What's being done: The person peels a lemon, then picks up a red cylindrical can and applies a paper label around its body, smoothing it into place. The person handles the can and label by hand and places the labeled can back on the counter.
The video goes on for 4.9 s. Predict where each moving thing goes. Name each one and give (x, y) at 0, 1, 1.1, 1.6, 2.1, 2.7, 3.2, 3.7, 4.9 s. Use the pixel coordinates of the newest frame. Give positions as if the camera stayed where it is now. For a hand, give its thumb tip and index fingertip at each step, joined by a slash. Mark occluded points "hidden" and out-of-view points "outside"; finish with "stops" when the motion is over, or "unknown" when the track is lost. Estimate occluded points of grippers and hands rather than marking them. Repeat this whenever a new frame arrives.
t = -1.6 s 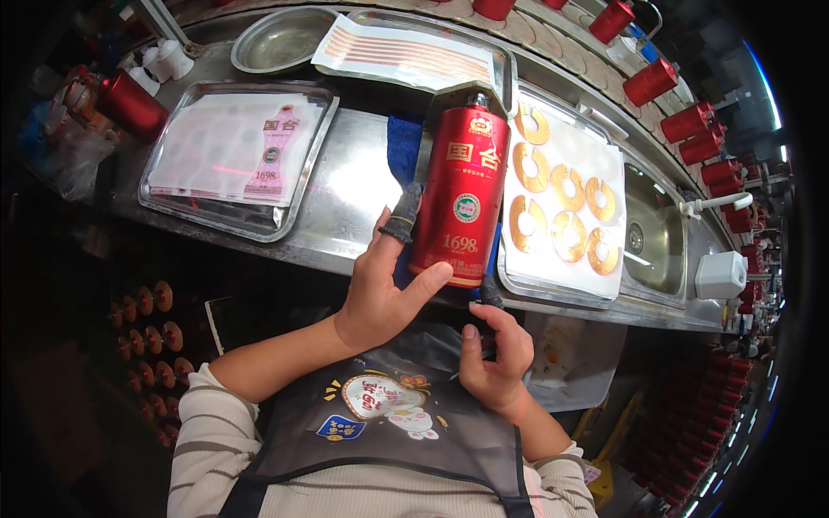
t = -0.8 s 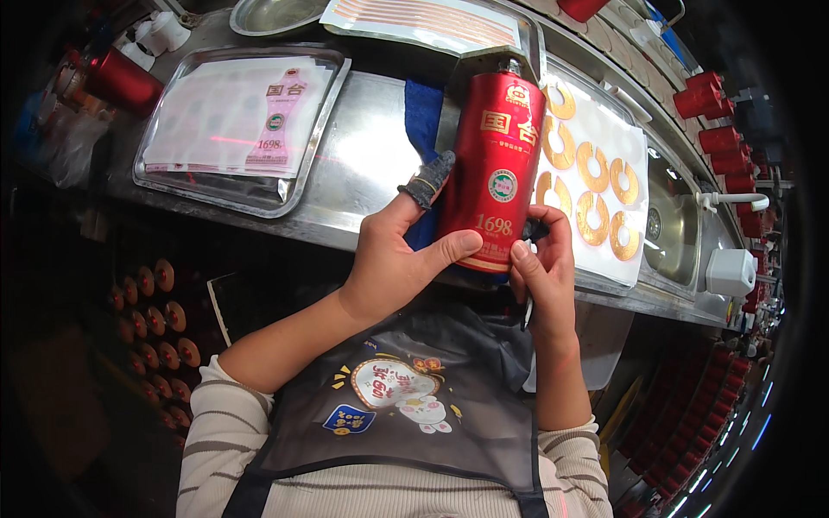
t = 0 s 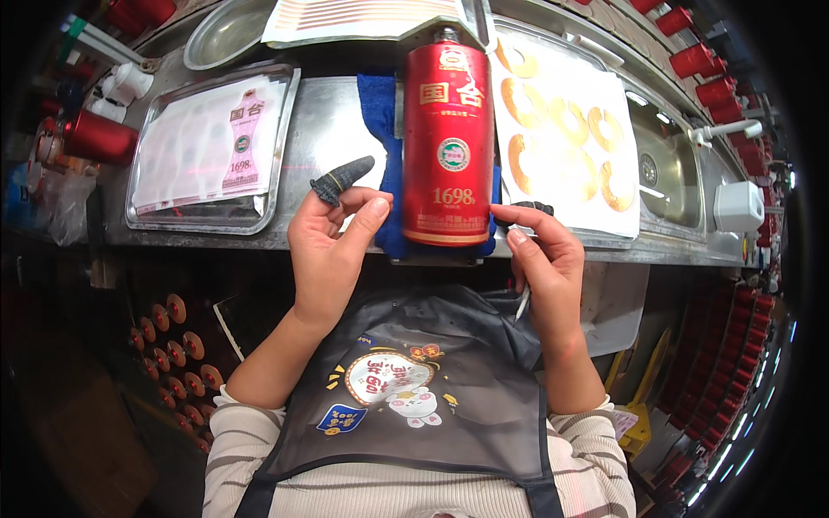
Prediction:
thin metal hand tool: (523, 302) (520, 316) (521, 316) (517, 311) (511, 308) (508, 306) (489, 293) (479, 280) (501, 277)
left hand: (378, 204)/(368, 167) (381, 243)/(374, 175) (382, 247)/(377, 179) (381, 249)/(377, 173) (378, 247)/(375, 169) (388, 217)/(378, 175) (421, 213)/(398, 170) (415, 210)/(395, 176) (427, 203)/(410, 155)
right hand: (514, 232)/(496, 209) (507, 249)/(493, 223) (507, 247)/(493, 222) (504, 242)/(492, 220) (502, 239)/(493, 221) (499, 238)/(492, 222) (477, 219)/(493, 208) (454, 214)/(493, 191) (474, 203)/(497, 161)

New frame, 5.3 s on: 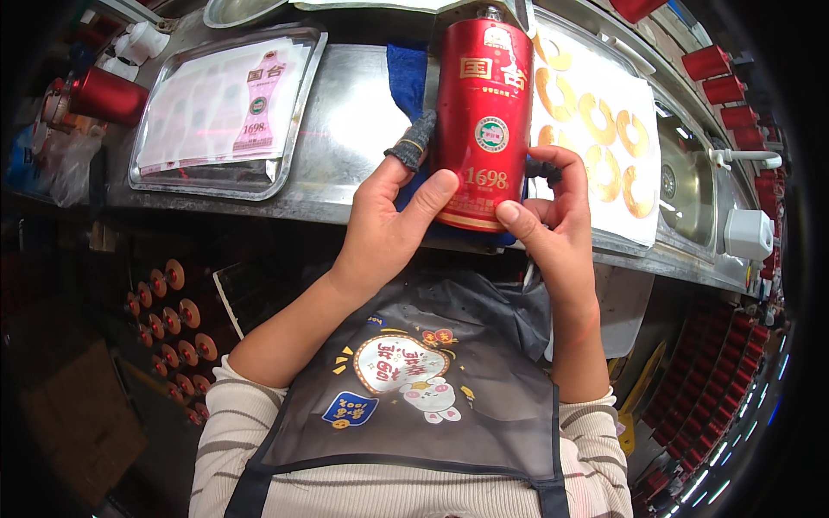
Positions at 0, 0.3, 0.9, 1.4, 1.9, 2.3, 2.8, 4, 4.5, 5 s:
left hand: (462, 179)/(446, 130) (466, 173)/(449, 129) (428, 167)/(428, 131) (450, 173)/(447, 147) (465, 250)/(447, 203) (454, 225)/(439, 184) (477, 179)/(457, 149) (460, 176)/(450, 180) (473, 200)/(468, 168) (468, 162)/(475, 129)
right hand: (502, 198)/(534, 151) (497, 198)/(532, 153) (517, 202)/(531, 158) (502, 203)/(522, 157) (492, 196)/(512, 162) (495, 199)/(515, 158) (493, 196)/(509, 155) (496, 260)/(469, 212) (490, 247)/(512, 171) (507, 255)/(517, 211)

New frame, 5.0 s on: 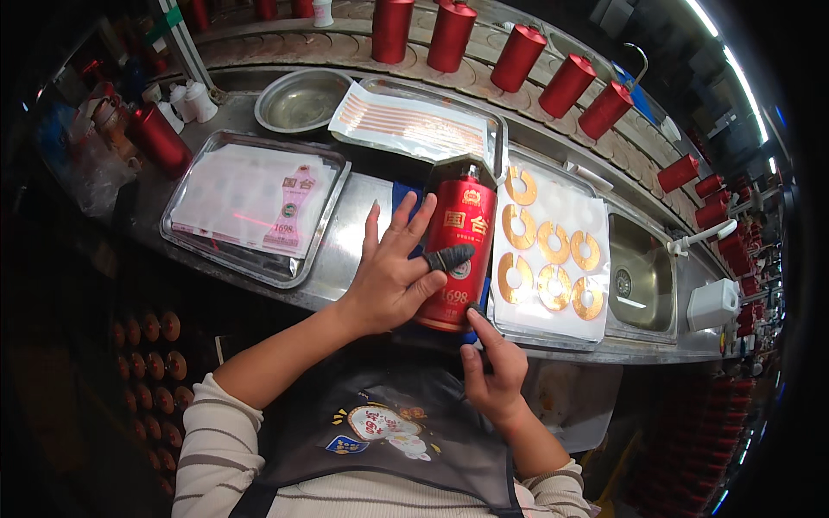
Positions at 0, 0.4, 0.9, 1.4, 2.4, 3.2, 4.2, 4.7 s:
red bottle with gold lettering: (456, 249) (461, 261) (426, 281) outside outside hidden hidden hidden
plain red bottle: hidden hidden hidden hidden hidden (287, 18) (315, 164) (365, 211)
left hand: (445, 278)/(452, 255) (449, 154)/(441, 180) (391, 182)/(382, 176) outside outside (307, 48)/(276, 26) (338, 189)/(309, 130) (358, 281)/(327, 202)
right hand: (470, 346)/(478, 313) (454, 341)/(503, 260) (436, 369)/(465, 264) (292, 359)/(247, 346) (368, 347)/(375, 334) (476, 306)/(473, 294) (399, 293)/(405, 236) (379, 274)/(396, 193)

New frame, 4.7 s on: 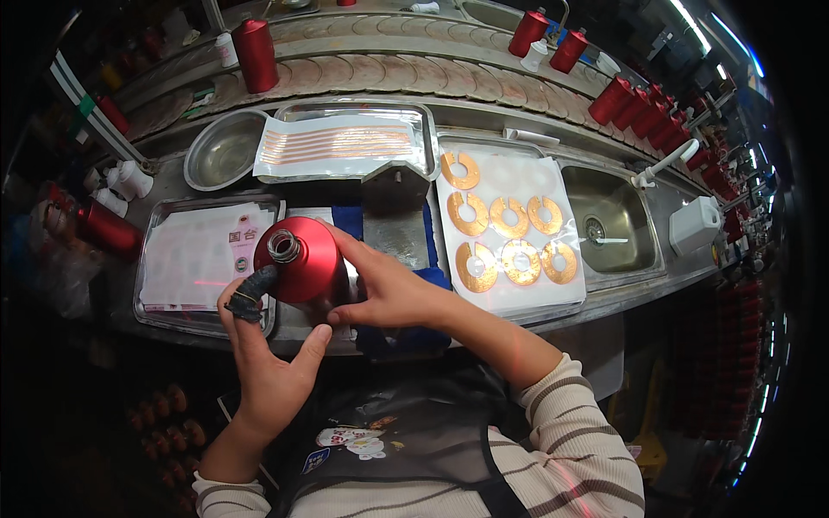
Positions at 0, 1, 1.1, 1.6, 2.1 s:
plain red bottle: (303, 265) (314, 261) (318, 263) (298, 291) (298, 291)
gold C-shaped label: (460, 170) (492, 148) (489, 171) (370, 339) (318, 350)
left hand: (319, 331)/(264, 272) (350, 312)/(288, 230) (354, 306)/(288, 231) (375, 372)/(393, 349) (267, 326)/(279, 298)
right hand: (338, 313)/(331, 228) (506, 153)/(506, 155) (507, 172)/(505, 175) (421, 340)/(421, 292) (388, 307)/(386, 255)

